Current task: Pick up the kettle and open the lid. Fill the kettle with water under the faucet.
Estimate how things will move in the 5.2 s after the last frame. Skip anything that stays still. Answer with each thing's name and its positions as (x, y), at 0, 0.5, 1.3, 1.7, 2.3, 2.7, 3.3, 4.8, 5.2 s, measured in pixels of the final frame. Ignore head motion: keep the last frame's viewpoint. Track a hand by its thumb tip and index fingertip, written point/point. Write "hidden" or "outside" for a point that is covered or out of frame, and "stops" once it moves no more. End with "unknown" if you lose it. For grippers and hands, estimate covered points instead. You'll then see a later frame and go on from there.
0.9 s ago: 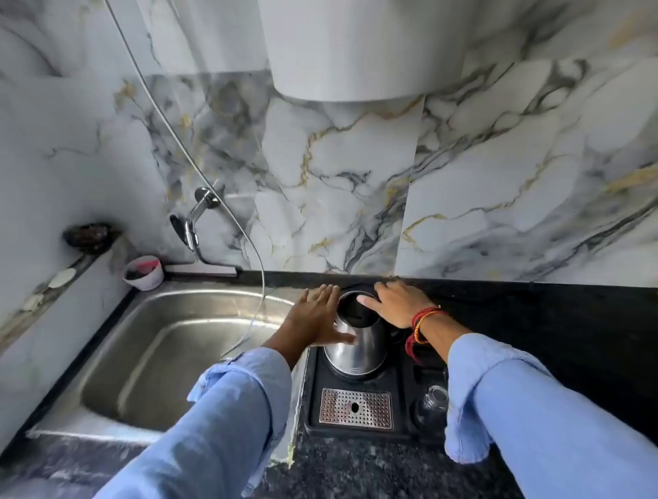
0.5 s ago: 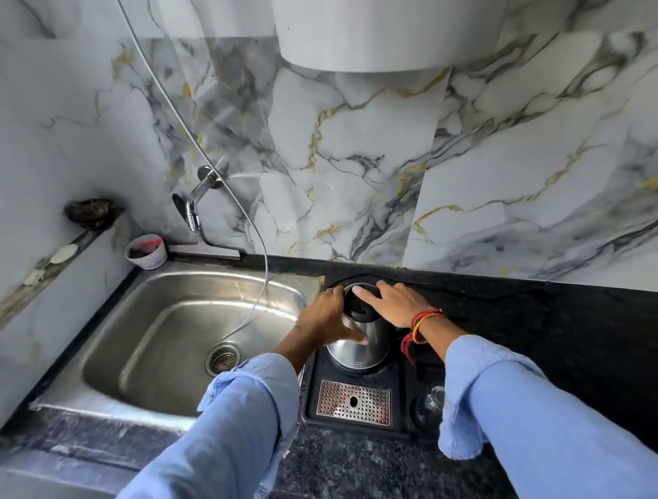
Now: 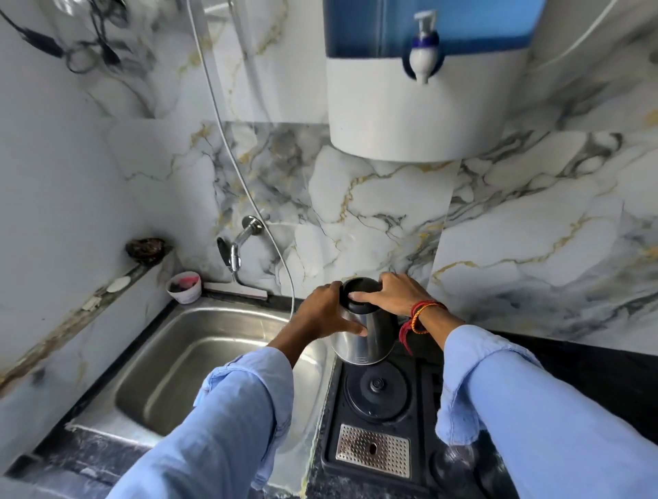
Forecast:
stainless steel electric kettle with black lid: (364, 325) (271, 309) (215, 313) (225, 306) (228, 301) (224, 297) (226, 300) (225, 298) (235, 302)
left hand: (366, 334)/(345, 299) (274, 303)/(249, 260) (215, 306)/(214, 284) (224, 265)/(221, 263) (238, 261)/(224, 270) (223, 280)/(224, 256) (225, 286)/(225, 254) (243, 262)/(225, 264) (226, 276)/(229, 276)
right hand: (348, 294)/(380, 299) (268, 252)/(295, 273) (248, 260)/(240, 283) (251, 256)/(248, 276) (255, 254)/(248, 275) (253, 252)/(241, 271) (248, 252)/(246, 276) (246, 255)/(244, 277) (256, 258)/(257, 279)

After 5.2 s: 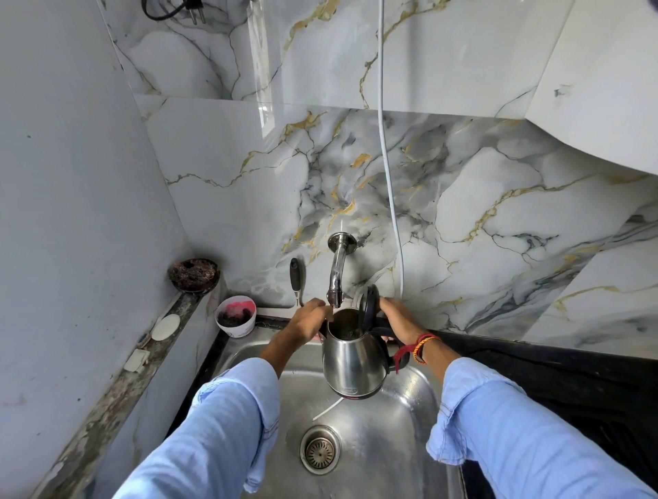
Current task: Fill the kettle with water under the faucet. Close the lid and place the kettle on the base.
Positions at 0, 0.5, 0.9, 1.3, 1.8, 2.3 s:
stainless steel electric kettle with black lid: (355, 356) (380, 368) (390, 372) (465, 407) (588, 454) (592, 460)
left hand: (329, 317)/(330, 316) (392, 345)/(361, 290) (408, 389)/(373, 304) (496, 426)/(452, 343) (630, 472)/(571, 386) (634, 478)/(575, 398)
right hand: (373, 295)/(369, 319) (405, 293)/(418, 326) (409, 302)/(426, 333) (485, 332)/(506, 363) (607, 429)/(603, 398) (601, 437)/(588, 395)

